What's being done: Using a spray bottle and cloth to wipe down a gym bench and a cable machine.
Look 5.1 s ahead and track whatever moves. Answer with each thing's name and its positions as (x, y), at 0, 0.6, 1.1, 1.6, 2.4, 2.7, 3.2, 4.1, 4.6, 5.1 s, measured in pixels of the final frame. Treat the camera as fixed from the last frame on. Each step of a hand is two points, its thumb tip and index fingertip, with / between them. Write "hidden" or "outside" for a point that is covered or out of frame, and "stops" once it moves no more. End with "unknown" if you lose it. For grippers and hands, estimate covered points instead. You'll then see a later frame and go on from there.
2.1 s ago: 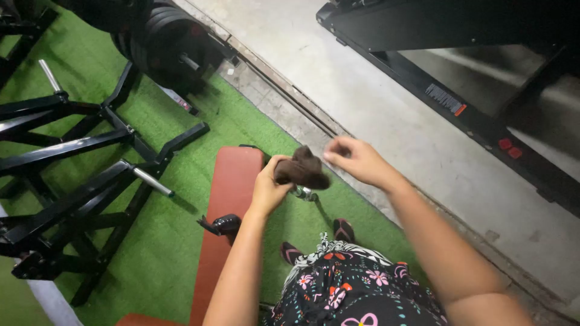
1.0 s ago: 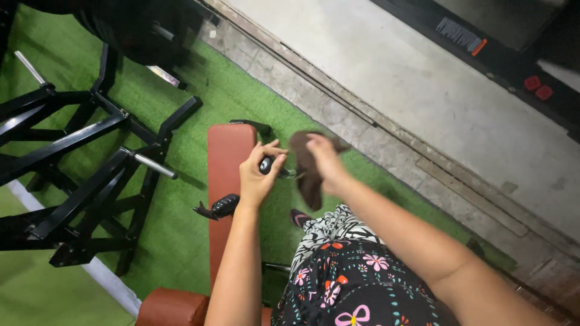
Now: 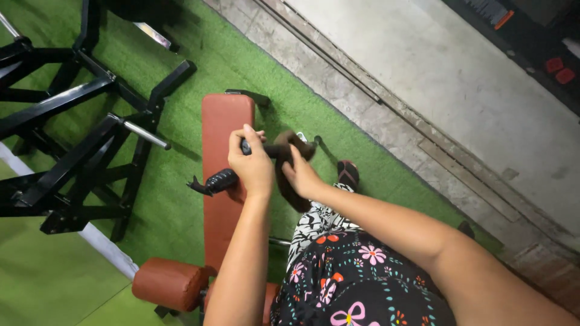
brown cloth: (288, 168) (303, 173) (309, 164) (313, 174) (299, 175) (290, 180) (305, 157) (258, 186) (223, 170) (251, 144)
long chrome pulldown bar with black grips: (283, 149) (281, 154) (286, 161) (288, 161) (283, 157) (283, 150) (262, 149) hidden hidden (240, 148)
left hand: (247, 126)/(256, 136) (261, 146)/(259, 135) (280, 165)/(279, 151) (283, 166)/(284, 156) (261, 146)/(262, 139) (244, 132)/(243, 126) (262, 131)/(266, 122) (239, 181)/(231, 158) (226, 160)/(217, 134) (202, 153)/(199, 132)
right hand: (285, 165)/(290, 145) (287, 160)/(277, 153) (301, 164)/(295, 154) (295, 161)/(287, 162) (304, 162)/(295, 164) (295, 155)/(283, 162) (310, 139)/(302, 141) (257, 181)/(255, 169) (233, 185)/(225, 165) (232, 128)/(233, 128)

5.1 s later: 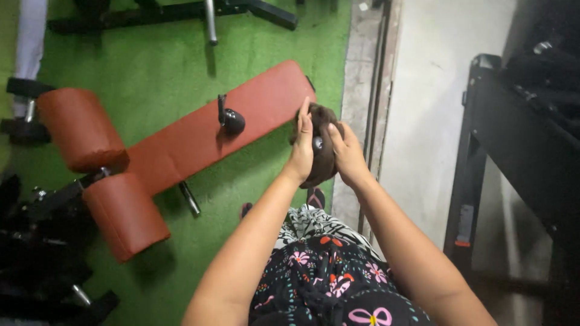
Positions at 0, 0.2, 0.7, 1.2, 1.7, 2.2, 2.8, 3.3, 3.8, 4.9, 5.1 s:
brown cloth: (323, 149) (319, 141) (334, 147) (350, 149) (361, 164) (298, 200) (370, 240) (453, 183) (411, 186) (338, 180) (331, 193)
long chrome pulldown bar with black grips: (318, 144) hidden hidden hidden (311, 173) (293, 183) (277, 214) (290, 208) (281, 202) (319, 162) (323, 180)
left hand: (305, 120)/(307, 99) (289, 113)/(295, 94) (308, 125)/(320, 103) (305, 126)/(331, 111) (316, 175)/(321, 176) (290, 189)/(305, 188) (273, 190)/(285, 193) (272, 195)/(274, 197) (254, 193)/(256, 199) (317, 186)/(310, 176) (322, 182)/(316, 178)
right hand: (330, 128)/(324, 126) (327, 143)/(328, 127) (330, 132)/(340, 129) (344, 169)/(348, 145) (374, 169)/(384, 154) (303, 212)/(306, 192) (427, 264)/(416, 217) (508, 178)/(494, 161) (440, 178)/(443, 183) (326, 161)/(324, 142) (324, 178)/(335, 170)

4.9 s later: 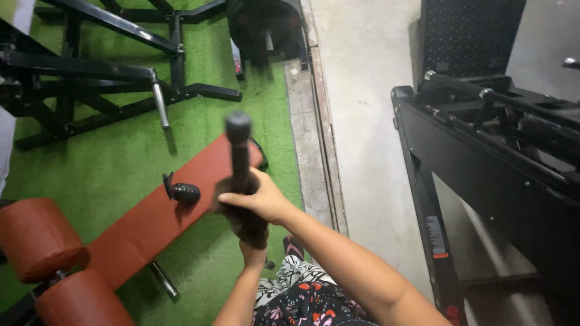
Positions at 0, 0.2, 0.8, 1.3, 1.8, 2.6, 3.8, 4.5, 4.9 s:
brown cloth: (241, 214) (246, 227) (221, 226) (212, 217) (248, 222) (236, 197) (248, 200) (245, 215) (243, 182)
long chrome pulldown bar with black grips: (246, 204) (256, 220) (246, 216) (241, 214) (243, 195) (236, 178) (232, 189) (232, 191) (238, 178)
left hand: (264, 227)/(257, 220) (267, 223)/(263, 220) (244, 208)/(241, 213) (241, 215)/(241, 210) (214, 187)/(228, 183) (229, 177)/(239, 167) (222, 177)/(236, 170) (219, 169)/(219, 158) (224, 161)/(220, 152)
right hand: (223, 199)/(223, 185) (236, 216)/(246, 206) (224, 227)/(231, 217) (218, 224)/(225, 213) (241, 202)/(244, 198) (237, 184)/(242, 169) (270, 189)/(256, 187) (242, 213)/(238, 198) (251, 182)/(234, 172)

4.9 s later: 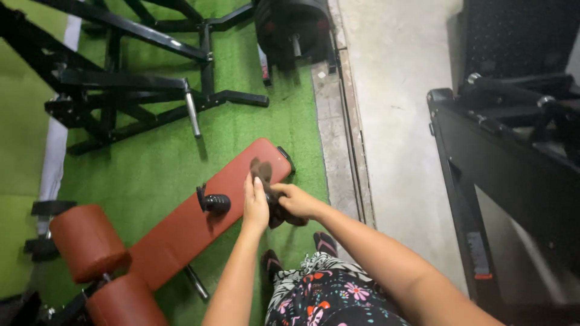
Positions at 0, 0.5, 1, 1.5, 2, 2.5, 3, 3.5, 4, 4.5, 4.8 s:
brown cloth: (275, 199) (281, 213) (288, 219) (279, 222) (270, 218) (286, 220) (284, 225) (284, 221) (264, 212) (271, 194) (248, 192)
long chrome pulldown bar with black grips: (270, 196) (266, 205) (264, 205) (262, 205) (260, 204) (264, 204) hidden hidden hidden (265, 212) (265, 223)
left hand: (257, 180)/(252, 169) (260, 198)/(257, 184) (260, 202)/(264, 184) (244, 193)/(250, 178) (238, 202)/(252, 194) (250, 210)/(264, 200) (266, 207)/(275, 193) (268, 197)/(272, 190) (261, 194)/(263, 188) (266, 186)/(276, 185) (230, 178)/(235, 174)
right hand: (283, 200)/(266, 190) (281, 205)/(263, 205) (269, 216)/(263, 220) (266, 228)/(265, 217) (263, 225)/(259, 208) (280, 231)/(274, 218) (278, 221)/(269, 218) (283, 221)/(270, 204) (259, 231)/(258, 209) (264, 221)/(264, 200) (267, 219)/(274, 200)

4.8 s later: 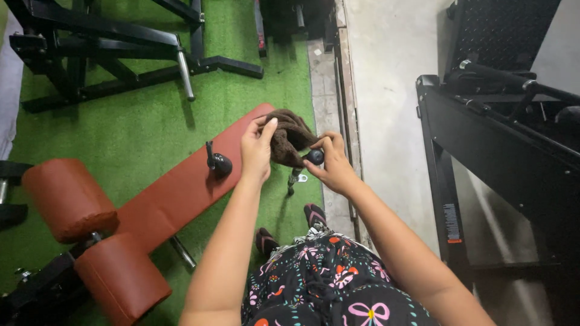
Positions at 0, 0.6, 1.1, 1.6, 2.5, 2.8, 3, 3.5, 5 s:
brown cloth: (288, 138) (312, 161) (317, 161) (309, 177) (309, 137) (330, 126) (332, 131) (326, 126) (354, 192)
long chrome pulldown bar with black grips: (304, 168) (338, 166) (339, 159) (329, 176) (334, 151) (344, 148) (345, 147) (337, 143) (331, 195)
left hand: (272, 122)/(276, 119) (331, 151)/(340, 151) (321, 166)/(326, 166) (298, 171)/(306, 176) (346, 167)/(323, 133) (338, 155)/(333, 135) (340, 156)/(336, 136) (334, 152)/(331, 133) (328, 199)/(343, 193)
right hand: (306, 164)/(314, 146) (335, 166)/(347, 153) (355, 170)/(364, 157) (326, 185)/(329, 168) (325, 157)/(327, 150) (337, 160)/(338, 152) (336, 158)/(339, 152) (328, 154)/(332, 149) (322, 184)/(326, 186)

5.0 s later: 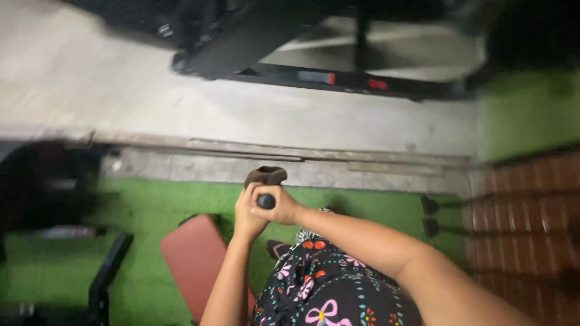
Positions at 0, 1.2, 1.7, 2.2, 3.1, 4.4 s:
brown cloth: (266, 177) (510, 215) (502, 229) (495, 256) outside outside
long chrome pulldown bar with black grips: (266, 201) (482, 228) (477, 232) (470, 262) outside outside
left hand: (270, 204)/(266, 188) (478, 232)/(495, 219) (477, 234)/(493, 226) (466, 263)/(487, 255) outside outside
right hand: (253, 210)/(256, 205) (470, 217)/(476, 220) (468, 219)/(474, 224) (462, 249)/(469, 254) outside outside

